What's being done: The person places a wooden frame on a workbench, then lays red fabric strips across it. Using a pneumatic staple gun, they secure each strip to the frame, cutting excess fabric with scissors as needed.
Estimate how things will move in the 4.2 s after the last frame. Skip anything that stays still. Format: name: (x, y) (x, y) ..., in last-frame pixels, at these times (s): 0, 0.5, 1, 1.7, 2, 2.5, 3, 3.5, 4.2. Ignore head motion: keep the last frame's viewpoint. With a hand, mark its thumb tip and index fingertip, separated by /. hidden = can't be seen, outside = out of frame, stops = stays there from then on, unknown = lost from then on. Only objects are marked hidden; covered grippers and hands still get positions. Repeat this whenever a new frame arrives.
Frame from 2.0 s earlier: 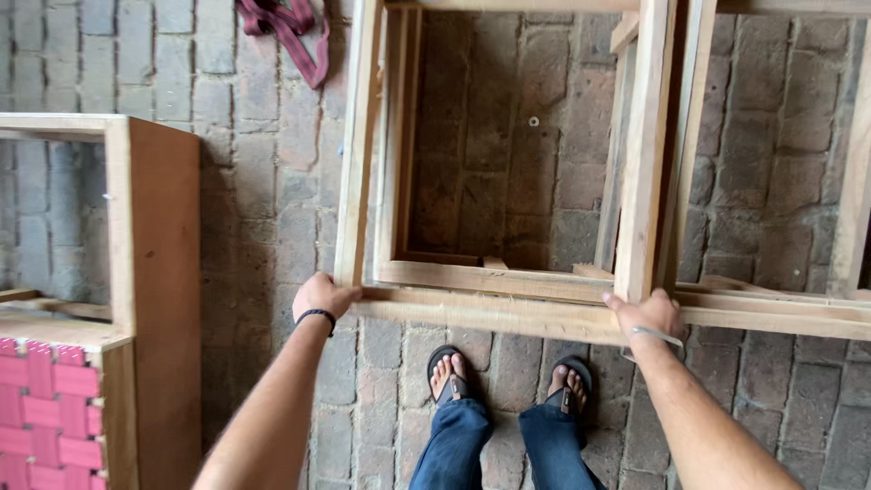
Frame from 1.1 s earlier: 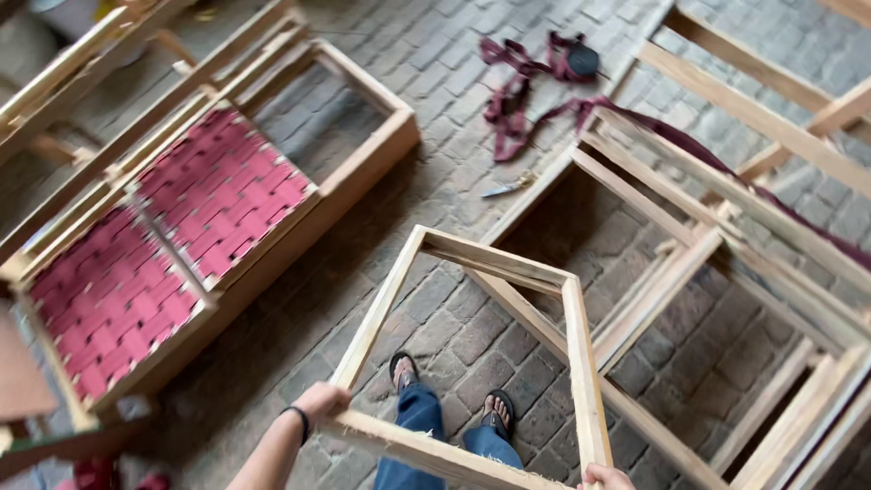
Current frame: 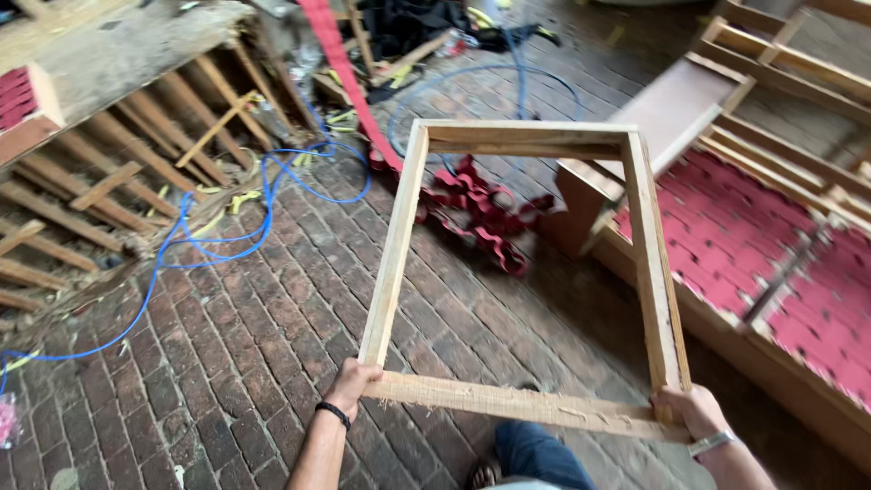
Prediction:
rectangular wooden frame: (524, 272) (484, 258) (462, 125) (440, 52) (419, 48) (394, 50) (386, 49) (387, 39) (387, 39)
red webbing strip: hidden (307, 117) (307, 117) (307, 117) (307, 117) (307, 117) (307, 117) (307, 117) (293, 103)
left hand: (378, 372)/(380, 375) (366, 384)/(368, 391) (372, 239)/(372, 244) (393, 125)/(394, 129) (384, 105)/(383, 111) (379, 97)/(362, 97) (373, 101)/(356, 104) (352, 117)/(344, 120) (328, 109)/(309, 113)
right hand: (658, 392)/(659, 394) (627, 338)/(621, 332) (587, 161)/(594, 165) (530, 43)/(537, 48) (495, 30)/(500, 37) (460, 37)/(463, 36) (448, 35)/(455, 35) (400, 35)/(396, 35) (343, 105)/(335, 108)

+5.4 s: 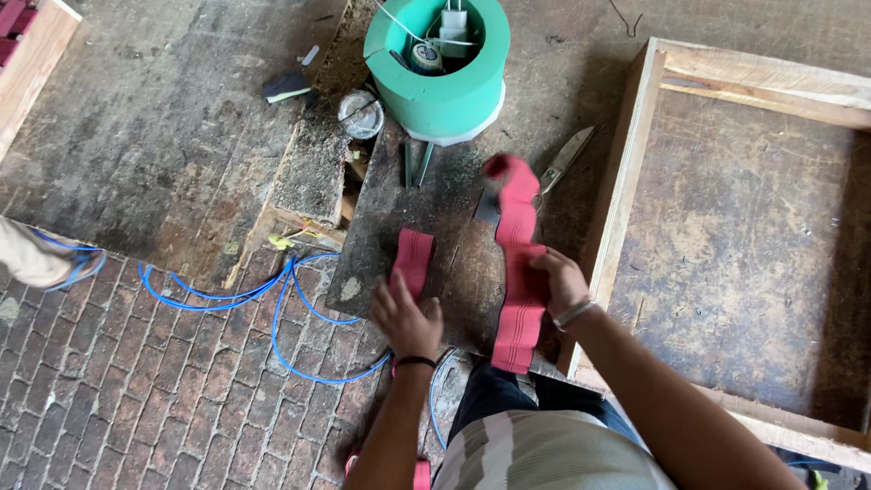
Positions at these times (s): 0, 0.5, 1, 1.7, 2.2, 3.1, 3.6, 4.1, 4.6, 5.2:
red webbing strip: (523, 272) (728, 329) (827, 377) (844, 400) outside outside outside (810, 240) (827, 241) (860, 226)
red webbing strip: (410, 265) (420, 279) (445, 235) (475, 180) stops
left hand: (445, 301)/(421, 273) (430, 246)/(410, 222) unknown
right hand: (532, 259)/(524, 245) (738, 364)/(719, 324) (819, 412)/(829, 353) (827, 428)/(834, 371) outside/(824, 450) outside outside outside unknown

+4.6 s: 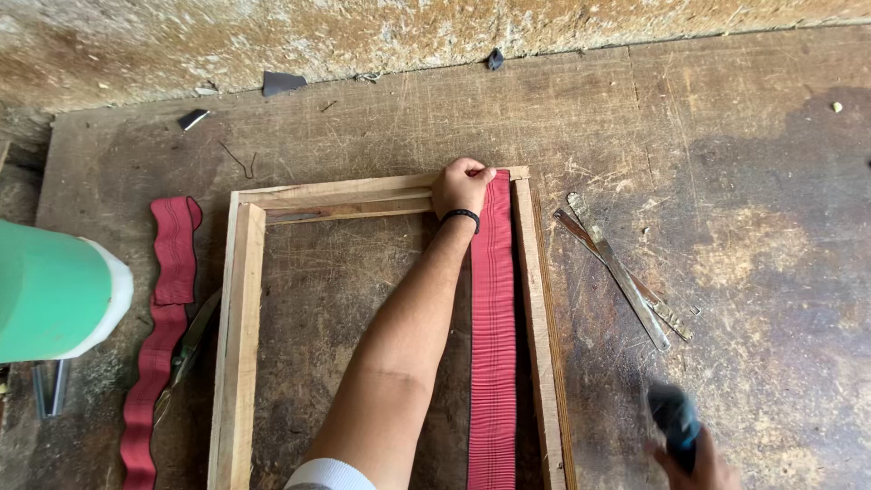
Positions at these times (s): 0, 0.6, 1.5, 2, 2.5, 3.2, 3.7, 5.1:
red webbing strip: (493, 333) (500, 323) (515, 333) (519, 326) (514, 315) (511, 318) (514, 335) (514, 335)
red webbing strip: (161, 340) (161, 340) (161, 340) (161, 340) (161, 340) (161, 340) (161, 340) (465, 338)
blue pneumatic staple gun: (604, 342) (537, 197) (517, 202) (542, 195) (556, 184) (592, 231) (593, 253) (593, 253)
left hand: (491, 173)/(482, 174) (497, 172)/(489, 175) (507, 226)/(486, 220) (505, 248)/(492, 245) (498, 252)/(488, 253) (502, 335)/(493, 333) (367, 396)/(363, 393) outside

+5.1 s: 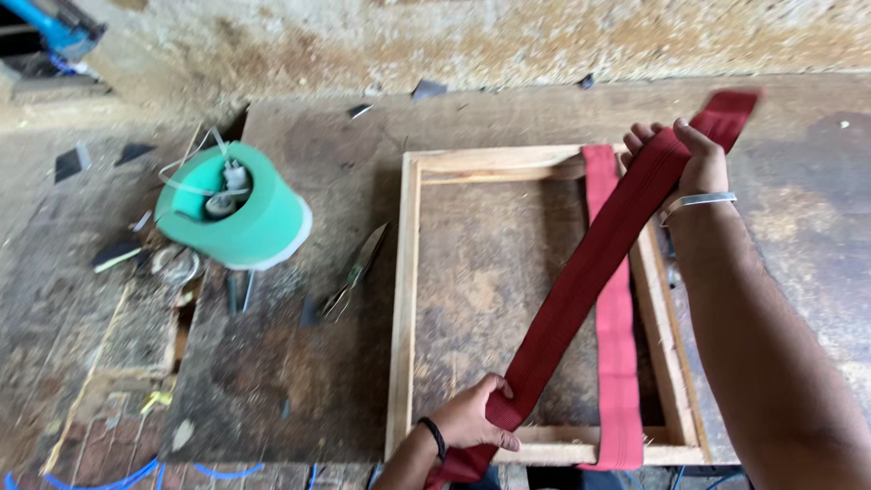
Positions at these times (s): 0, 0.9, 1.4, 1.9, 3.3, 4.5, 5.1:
red webbing strip: (588, 272) (523, 310) (532, 310) (530, 307) (549, 292) (587, 279) (583, 273)
blue pneumatic staple gun: (670, 252) (670, 252) (670, 252) (670, 252) (613, 166) (643, 151) (697, 182)
left hand: (519, 449)/(510, 398) (582, 211)/(579, 207) (586, 183)/(584, 173) (573, 173)/(573, 170) (573, 159)/(567, 152) (580, 211)/(560, 212) (573, 226)/(558, 214)
right hand: (678, 125)/(647, 128) (614, 179)/(618, 173) (602, 184)/(607, 166) (611, 185)/(621, 171) (602, 172)/(606, 175) (625, 157)/(629, 163) (679, 189)/(684, 185)

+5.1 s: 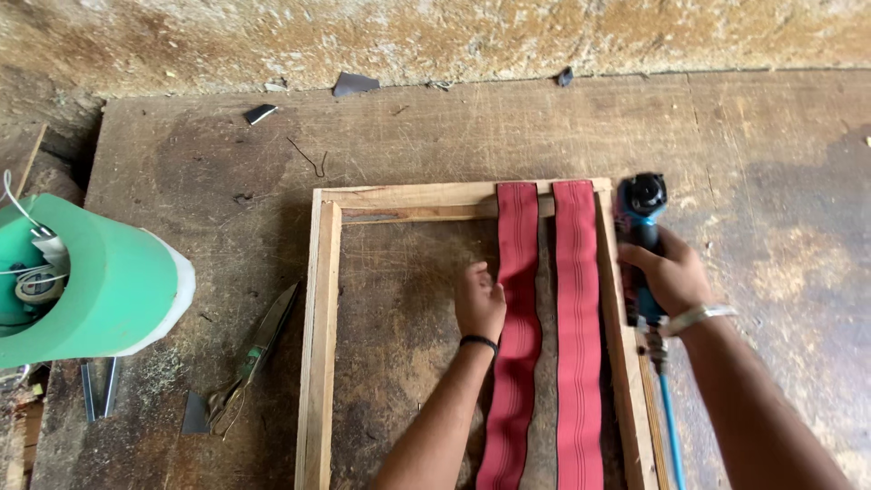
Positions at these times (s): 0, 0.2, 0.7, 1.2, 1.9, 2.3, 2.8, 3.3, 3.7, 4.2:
rectangular wooden frame: (470, 351) (470, 351) (470, 351) (463, 365) (464, 400) (463, 400) (462, 414) stops
red webbing strip: (578, 340) (578, 340) (643, 447) (637, 448) outside outside (602, 411) (570, 426) (567, 448) (578, 458)
red webbing strip: (517, 340) (489, 469) stops
blue pneumatic staple gun: (642, 245) (696, 310) (692, 389) (692, 389) (692, 389) (692, 389) (707, 382) outside outside outside
left hand: (504, 283)/(487, 266) (560, 331)/(537, 304) (614, 431)/(628, 422) (605, 430)/(619, 431) outside outside outside outside outside outside
right hand: (622, 255)/(627, 244) (673, 334)/(700, 297) (618, 474)/(640, 437) (619, 484)/(640, 445) (634, 489)/(645, 457) (634, 486)/(651, 455) (671, 418)/(707, 375) outside outside outside

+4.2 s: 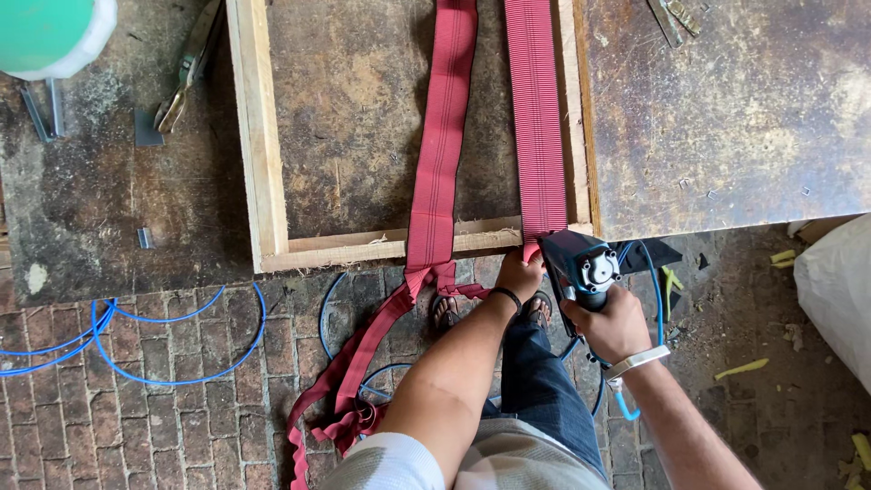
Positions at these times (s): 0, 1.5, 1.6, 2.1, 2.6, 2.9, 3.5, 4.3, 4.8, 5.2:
rectangular wooden frame: (411, 88) (411, 88) (411, 88) (411, 88) (411, 88) (411, 88) (411, 88) (411, 88) (412, 17) (415, 19)
red webbing strip: (536, 116) (543, 105) (543, 104) (542, 102) (543, 101) (545, 99) (546, 103) (541, 58) outside outside
red webbing strip: (442, 122) (442, 122) (442, 122) (442, 122) (442, 122) (442, 122) (442, 122) (442, 122) (463, 23) outside
blue pneumatic staple gun: (580, 276) (586, 266) (600, 268) (578, 258) (582, 262) (586, 267) (582, 270) (594, 105) (617, 68) (617, 68)
left hand: (541, 251)/(544, 250) (549, 241)/(551, 255) (551, 240)/(553, 255) (549, 241)/(547, 249) (548, 240)/(550, 245) (549, 237)/(550, 238) (551, 235)/(553, 242) (527, 256)/(525, 250) (467, 44)/(420, 19) outside
right hand: (567, 304)/(581, 314) (584, 293)/(596, 296) (585, 291)/(596, 297) (576, 287)/(587, 288) (576, 290)/(589, 292) (581, 296)/(594, 304) (569, 297)/(582, 302) (581, 153)/(596, 103) (516, 226)/(543, 132) (522, 204)/(542, 121)

